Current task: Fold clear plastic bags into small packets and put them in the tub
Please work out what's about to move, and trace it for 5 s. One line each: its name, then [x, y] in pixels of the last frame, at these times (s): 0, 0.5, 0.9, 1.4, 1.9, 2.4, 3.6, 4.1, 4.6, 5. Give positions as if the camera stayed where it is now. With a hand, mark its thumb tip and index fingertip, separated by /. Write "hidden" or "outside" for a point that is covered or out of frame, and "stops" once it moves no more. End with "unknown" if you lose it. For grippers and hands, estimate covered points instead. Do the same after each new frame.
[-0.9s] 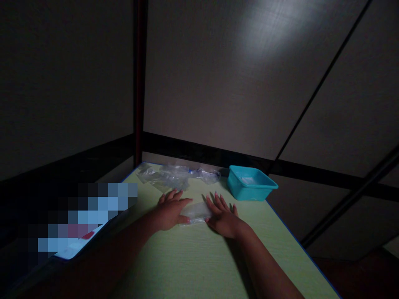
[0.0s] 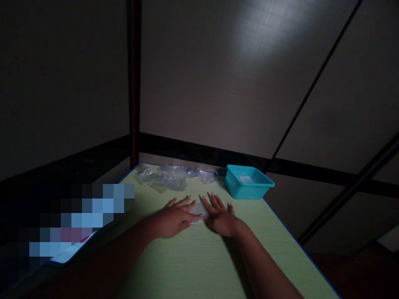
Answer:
left hand: [191, 224]/[203, 217] [190, 224]/[203, 219] [189, 224]/[203, 212] [191, 224]/[201, 206] [186, 217]/[201, 206] [200, 243]/[209, 227] [200, 231]/[205, 219] [201, 231]/[203, 222] [200, 228]/[200, 224] [199, 226]/[200, 222]
right hand: [206, 222]/[204, 197] [207, 223]/[206, 196] [212, 208]/[211, 194] [213, 218]/[211, 194] [217, 202]/[213, 195] [211, 204]/[206, 197] [208, 205]/[203, 195] [210, 214]/[208, 218] [206, 220]/[204, 223] [206, 222]/[201, 222]

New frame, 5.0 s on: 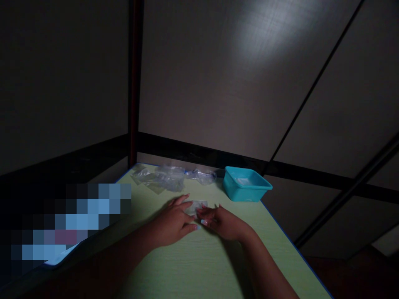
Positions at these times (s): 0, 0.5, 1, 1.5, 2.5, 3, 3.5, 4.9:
left hand: [196, 228]/[197, 223] [197, 227]/[196, 224] [196, 227]/[196, 222] [199, 222]/[204, 211] unknown
right hand: [202, 224]/[197, 224] [203, 229]/[195, 220] [209, 223]/[195, 211] [207, 224]/[195, 210] [145, 213]/[148, 190] [112, 212]/[123, 186] [157, 199]/[160, 179] [194, 207]/[196, 193]

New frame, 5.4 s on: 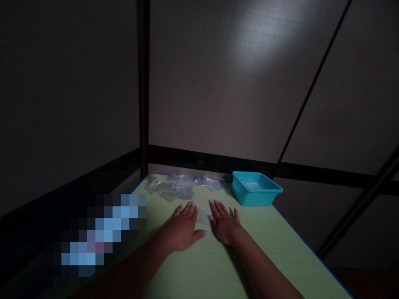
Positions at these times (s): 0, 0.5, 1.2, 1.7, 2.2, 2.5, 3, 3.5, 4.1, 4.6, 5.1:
clear plastic bag: [203, 217] [205, 217] [201, 218] [199, 220] [203, 217] [205, 217] [204, 214] [205, 210] [206, 207] [206, 219] [211, 216]
left hand: [206, 232]/[200, 210] [211, 234]/[210, 210] [213, 235]/[207, 213] [205, 230]/[197, 209] [204, 227]/[200, 206] [206, 233]/[206, 211] [206, 232]/[204, 210] unknown
right hand: [212, 216]/[212, 201] [209, 215]/[208, 201] [206, 216]/[204, 202] [206, 215]/[204, 202] [217, 197]/[214, 193] [229, 193]/[220, 195] [219, 196]/[209, 201] [216, 200]/[208, 202] [216, 201]/[216, 206] [218, 207]/[222, 213] [218, 206]/[222, 210]

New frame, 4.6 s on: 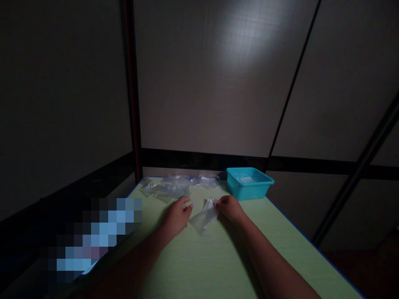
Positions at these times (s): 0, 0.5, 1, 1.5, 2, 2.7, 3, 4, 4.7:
left hand: [192, 206]/[192, 202] [212, 245]/[217, 225] [209, 242]/[215, 220] [209, 241]/[214, 220] [209, 239]/[214, 220] [209, 240]/[214, 219] [207, 232]/[213, 217] [205, 230]/[206, 228] [193, 214]/[195, 211]
right hand: [215, 203]/[219, 209] [215, 202]/[218, 206] [215, 204]/[218, 207] [211, 204]/[215, 207] [206, 206]/[209, 210] [209, 213]/[206, 206] [213, 214]/[206, 200] [207, 224]/[199, 204] [212, 230]/[196, 206]

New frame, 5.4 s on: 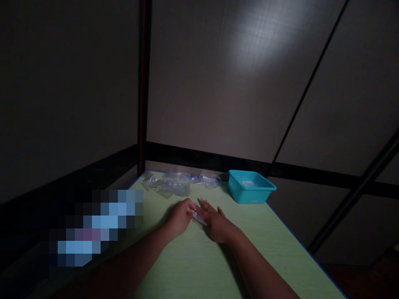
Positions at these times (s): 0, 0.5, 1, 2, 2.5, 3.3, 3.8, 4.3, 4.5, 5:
clear plastic bag: [198, 218] [199, 219] [198, 219] [199, 219] [207, 217] [196, 218] hidden hidden hidden hidden
left hand: [191, 213]/[195, 210] [190, 214]/[194, 211] [191, 210]/[192, 210] [206, 217]/[207, 215] [207, 233]/[212, 214] [205, 227]/[207, 220] [195, 196]/[197, 202] [196, 198]/[198, 198] [199, 204]/[200, 198] [204, 211]/[204, 197]
right hand: [209, 229]/[195, 205] [204, 222]/[198, 205] [204, 219]/[200, 201] [194, 224]/[195, 203] [212, 212]/[211, 195] [201, 210]/[198, 199] [192, 216]/[190, 200] [189, 221]/[191, 201] [189, 224]/[190, 202] [189, 220]/[189, 202]

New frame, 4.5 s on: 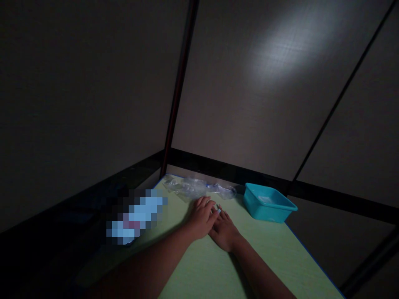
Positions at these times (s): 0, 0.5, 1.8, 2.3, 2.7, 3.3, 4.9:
clear plastic bag: hidden hidden [218, 224] [218, 223] [217, 222] [214, 215] [256, 201]
left hand: [217, 211]/[218, 206] [221, 219]/[221, 205] [216, 219]/[217, 206] [217, 229]/[216, 215] unknown
right hand: [205, 229]/[207, 208] [206, 226]/[206, 208] [234, 203]/[228, 200] [235, 209]/[230, 214] [223, 217]/[223, 226] [222, 219]/[222, 220] [252, 205]/[248, 204]

